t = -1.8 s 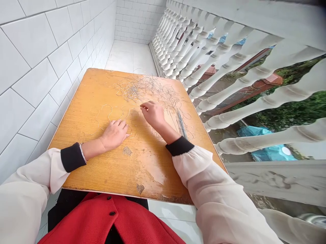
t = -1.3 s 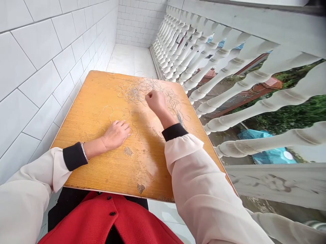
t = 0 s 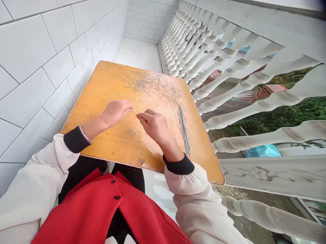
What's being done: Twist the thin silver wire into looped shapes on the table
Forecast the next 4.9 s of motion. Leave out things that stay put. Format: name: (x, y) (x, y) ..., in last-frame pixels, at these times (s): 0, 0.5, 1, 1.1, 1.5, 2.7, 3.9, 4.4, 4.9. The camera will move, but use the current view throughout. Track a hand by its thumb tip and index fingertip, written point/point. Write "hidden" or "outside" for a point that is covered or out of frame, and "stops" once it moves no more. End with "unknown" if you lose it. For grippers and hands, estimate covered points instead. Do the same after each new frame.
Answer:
left hand: (130, 111)/(130, 114) (126, 100)/(125, 105) (121, 97)/(118, 101) (118, 95)/(116, 99) (123, 98)/(121, 102) (128, 113)/(130, 116) (129, 111)/(128, 111) (129, 113)/(129, 113) (126, 113)/(132, 113)
right hand: (139, 116)/(134, 119) (139, 118)/(135, 120) (148, 107)/(145, 114) (145, 110)/(144, 116) (150, 116)/(152, 123) (135, 114)/(131, 119) (137, 112)/(134, 115) (137, 112)/(134, 111) (139, 110)/(133, 112)

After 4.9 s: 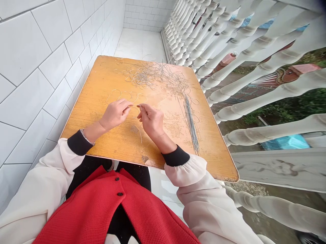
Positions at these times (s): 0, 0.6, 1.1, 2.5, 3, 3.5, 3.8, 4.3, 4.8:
thin silver wire: (136, 107) (135, 99) (136, 111) (136, 109) (139, 116) (140, 115) (139, 114) (138, 110) (127, 109)
left hand: (127, 109)/(133, 109) (124, 102)/(125, 101) (137, 110)/(137, 109) (135, 111)/(134, 111) (139, 122)/(137, 121) (142, 120)/(137, 124) (141, 121)/(135, 123) (138, 116)/(136, 116) (132, 104)/(131, 106)
right hand: (140, 105)/(135, 108) (135, 107)/(133, 113) (130, 109)/(132, 120) (138, 105)/(136, 107) (139, 107)/(139, 109) (140, 106)/(139, 108) (140, 108)/(138, 110) (141, 102)/(137, 103) (127, 117)/(125, 120)

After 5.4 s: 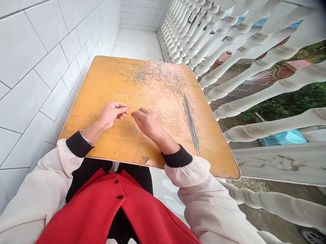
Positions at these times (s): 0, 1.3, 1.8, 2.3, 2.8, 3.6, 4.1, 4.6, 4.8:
thin silver wire: (128, 104) (133, 110) (132, 107) (132, 106) (131, 105) stops
right hand: (135, 114)/(132, 118) (136, 111)/(135, 113) (136, 111)/(136, 113) (135, 111)/(136, 117) (134, 108)/(133, 114) (138, 107)/(139, 111) (142, 107)/(141, 113) (141, 110)/(140, 107) (138, 108)/(137, 111)

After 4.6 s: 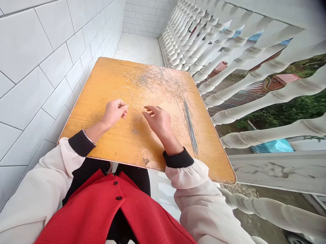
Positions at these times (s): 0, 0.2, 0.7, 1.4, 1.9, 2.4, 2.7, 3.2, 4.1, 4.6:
thin silver wire: (132, 104) (134, 105) (133, 108) (134, 111) (140, 116) (136, 119) (138, 119) (138, 117) (139, 120) (139, 109)
left hand: (127, 106)/(126, 109) (129, 107)/(127, 109) (130, 108)/(129, 110) (134, 113)/(132, 116) (136, 124)/(138, 125) (131, 123)/(134, 126) (135, 124)/(131, 126) (133, 123)/(134, 125) (132, 126)/(136, 128) (131, 99)/(130, 103)
right hand: (143, 112)/(142, 109) (141, 110)/(139, 113) (135, 111)/(136, 112) (134, 110)/(132, 112) (141, 107)/(140, 110) (136, 115)/(139, 119) (138, 111)/(141, 117) (137, 111)/(140, 116) (137, 114)/(141, 118) (130, 123)/(133, 125)

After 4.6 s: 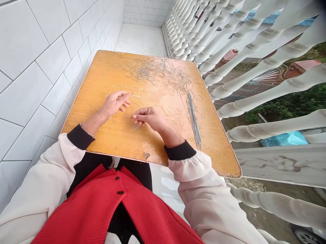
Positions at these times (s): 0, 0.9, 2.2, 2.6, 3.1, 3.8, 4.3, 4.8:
thin silver wire: (140, 103) (137, 104) (139, 112) (138, 111) (141, 112) (137, 113) (140, 101) (141, 101)
left hand: (131, 92)/(130, 97) (131, 96)/(132, 101) (138, 112)/(134, 117) (137, 110)/(134, 115) (137, 118)/(135, 120) (132, 120)/(135, 122) (134, 96)/(132, 97) (138, 94)/(134, 96)
right hand: (130, 118)/(134, 120) (131, 106)/(131, 107) (141, 102)/(140, 102) (138, 102)/(138, 107) (146, 97)/(144, 104) (137, 107)/(138, 110) (133, 116)/(132, 114) (142, 110)/(136, 110)

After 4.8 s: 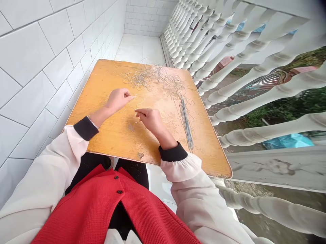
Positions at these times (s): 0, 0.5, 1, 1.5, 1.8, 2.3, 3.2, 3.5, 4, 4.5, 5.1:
thin silver wire: (137, 105) (139, 106) (138, 109) (140, 109) (143, 114) (144, 116) (141, 116) (144, 114) stops
left hand: (134, 99)/(130, 101) (137, 98)/(135, 101) (138, 98)/(136, 100) (139, 104)/(137, 105) (142, 110)/(140, 111) (144, 110)/(140, 113) (139, 98)/(141, 100) (144, 98)/(141, 103) (139, 122)/(142, 121) (140, 119)/(145, 121) (139, 119)/(143, 122)
right hand: (138, 114)/(133, 114) (135, 111)/(138, 109) (130, 115)/(135, 119) (150, 96)/(147, 102) (147, 99)/(146, 104) (148, 102)/(145, 105) (142, 102)/(144, 106) (149, 100)/(150, 105) (154, 96)/(154, 102) (142, 106)/(143, 108) (146, 106)/(147, 108)

